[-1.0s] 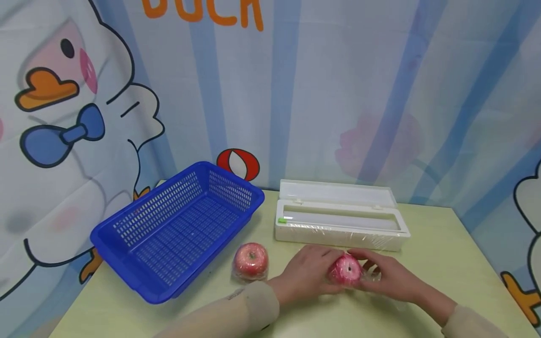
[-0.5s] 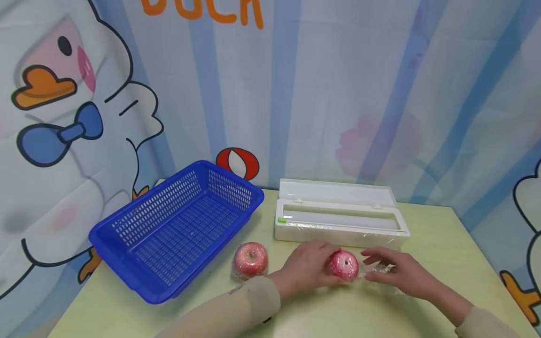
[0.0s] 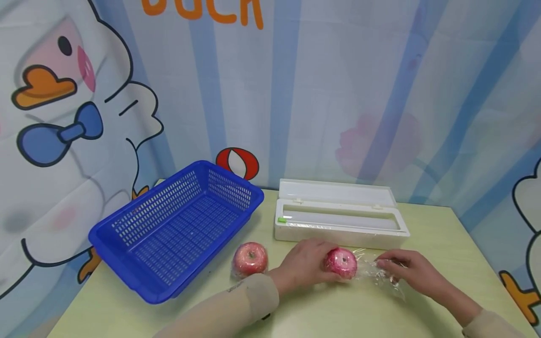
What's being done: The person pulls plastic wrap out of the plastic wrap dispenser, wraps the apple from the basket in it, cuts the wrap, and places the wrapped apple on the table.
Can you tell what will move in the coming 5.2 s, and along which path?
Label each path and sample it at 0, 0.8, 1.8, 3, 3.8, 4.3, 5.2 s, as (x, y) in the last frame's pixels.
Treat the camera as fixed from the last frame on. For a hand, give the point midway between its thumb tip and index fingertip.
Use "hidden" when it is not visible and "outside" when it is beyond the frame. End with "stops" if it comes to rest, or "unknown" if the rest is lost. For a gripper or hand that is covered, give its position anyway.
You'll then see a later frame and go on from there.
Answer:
clear plastic wrap sheet: (355, 265) (357, 265) (343, 261) (339, 260) (337, 261) (331, 267) (331, 267)
left hand: (334, 257) (335, 256) (324, 251) (300, 256) (298, 236) (286, 216) (285, 217)
right hand: (369, 254) (381, 255) (340, 258) (340, 258) (339, 248) (311, 222) (284, 216)

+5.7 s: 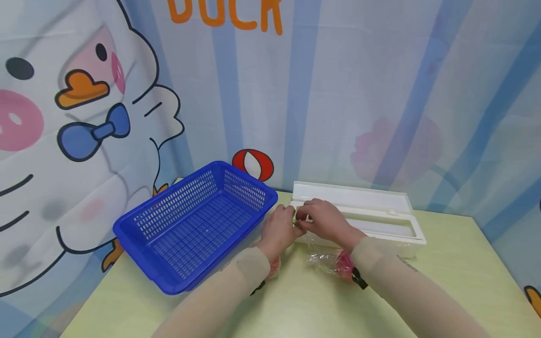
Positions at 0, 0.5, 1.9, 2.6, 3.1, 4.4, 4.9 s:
clear plastic wrap sheet: (334, 262) (334, 262) (334, 262) (334, 262) (334, 262) (334, 262) (356, 256)
green slide cutter: (298, 222) (297, 222) (360, 229) (392, 235) (413, 238) hidden hidden
left hand: (297, 219) (297, 221) (298, 221) (297, 222) (298, 223) (306, 221) (317, 236)
right hand: (295, 219) (298, 219) (358, 228) (386, 233) (405, 236) (375, 237) (374, 237)

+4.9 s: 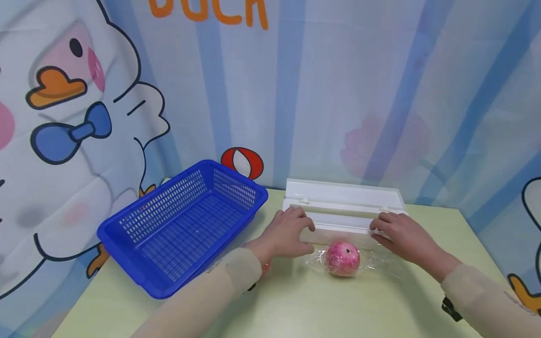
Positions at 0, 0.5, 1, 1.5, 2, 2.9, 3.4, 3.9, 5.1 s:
pink-red apple: (342, 259) (342, 259) (342, 259) (342, 259) (342, 259) (342, 259) (343, 259) (343, 257) (334, 244)
clear plastic wrap sheet: (345, 255) (346, 256) (345, 256) (346, 258) (346, 259) (347, 261) (346, 261) (346, 260) (338, 247)
left hand: (309, 233) (311, 235) (319, 236) (327, 239) (326, 240) (323, 245) (335, 249) (338, 250) (330, 239)
right hand: (364, 231) (366, 232) (364, 234) (366, 237) (366, 244) (354, 262) (354, 264) (354, 264) (353, 244)

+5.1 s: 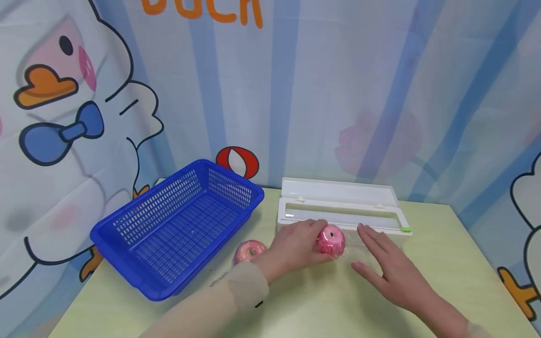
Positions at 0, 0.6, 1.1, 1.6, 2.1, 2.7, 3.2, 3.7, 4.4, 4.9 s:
pink-red apple: (330, 241) (331, 232) (338, 228) (342, 231) (339, 226) (342, 232) (341, 236) stops
clear plastic wrap sheet: (334, 244) (333, 235) (340, 232) (343, 235) (341, 231) (342, 235) (341, 238) (341, 239) (341, 239) (337, 238)
left hand: (326, 237) (328, 226) (333, 223) (336, 223) (333, 221) (336, 227) stops
right hand: (348, 241) (338, 236) (347, 224) (353, 225) (353, 224) (363, 227) (350, 222) (345, 223) (346, 223) (339, 231)

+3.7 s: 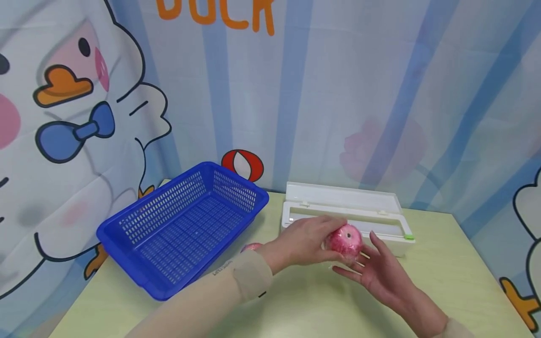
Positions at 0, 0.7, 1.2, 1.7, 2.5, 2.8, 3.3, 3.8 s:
pink-red apple: (345, 241) (344, 242) (342, 240) (340, 239) (344, 232) stops
clear plastic wrap sheet: (345, 244) (344, 244) (341, 243) (339, 242) (344, 233) stops
left hand: (339, 235) (337, 234) (336, 234) (334, 234) (333, 225) (334, 222) stops
right hand: (349, 228) (350, 228) (343, 236) (338, 237) (343, 228) (343, 227) (342, 225) (338, 225)

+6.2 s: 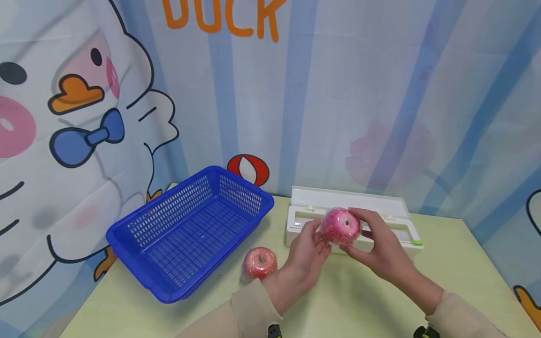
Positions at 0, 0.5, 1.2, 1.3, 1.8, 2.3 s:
pink-red apple: (341, 227) (339, 233) (334, 249) (332, 251) (318, 270) (300, 289)
clear plastic wrap sheet: (340, 228) (339, 234) (334, 249) (332, 251) (318, 271) (300, 291)
left hand: (319, 215) (317, 222) (318, 230) (318, 233) (307, 255) (297, 277)
right hand: (339, 225) (337, 229) (331, 243) (329, 245) (317, 261) (301, 277)

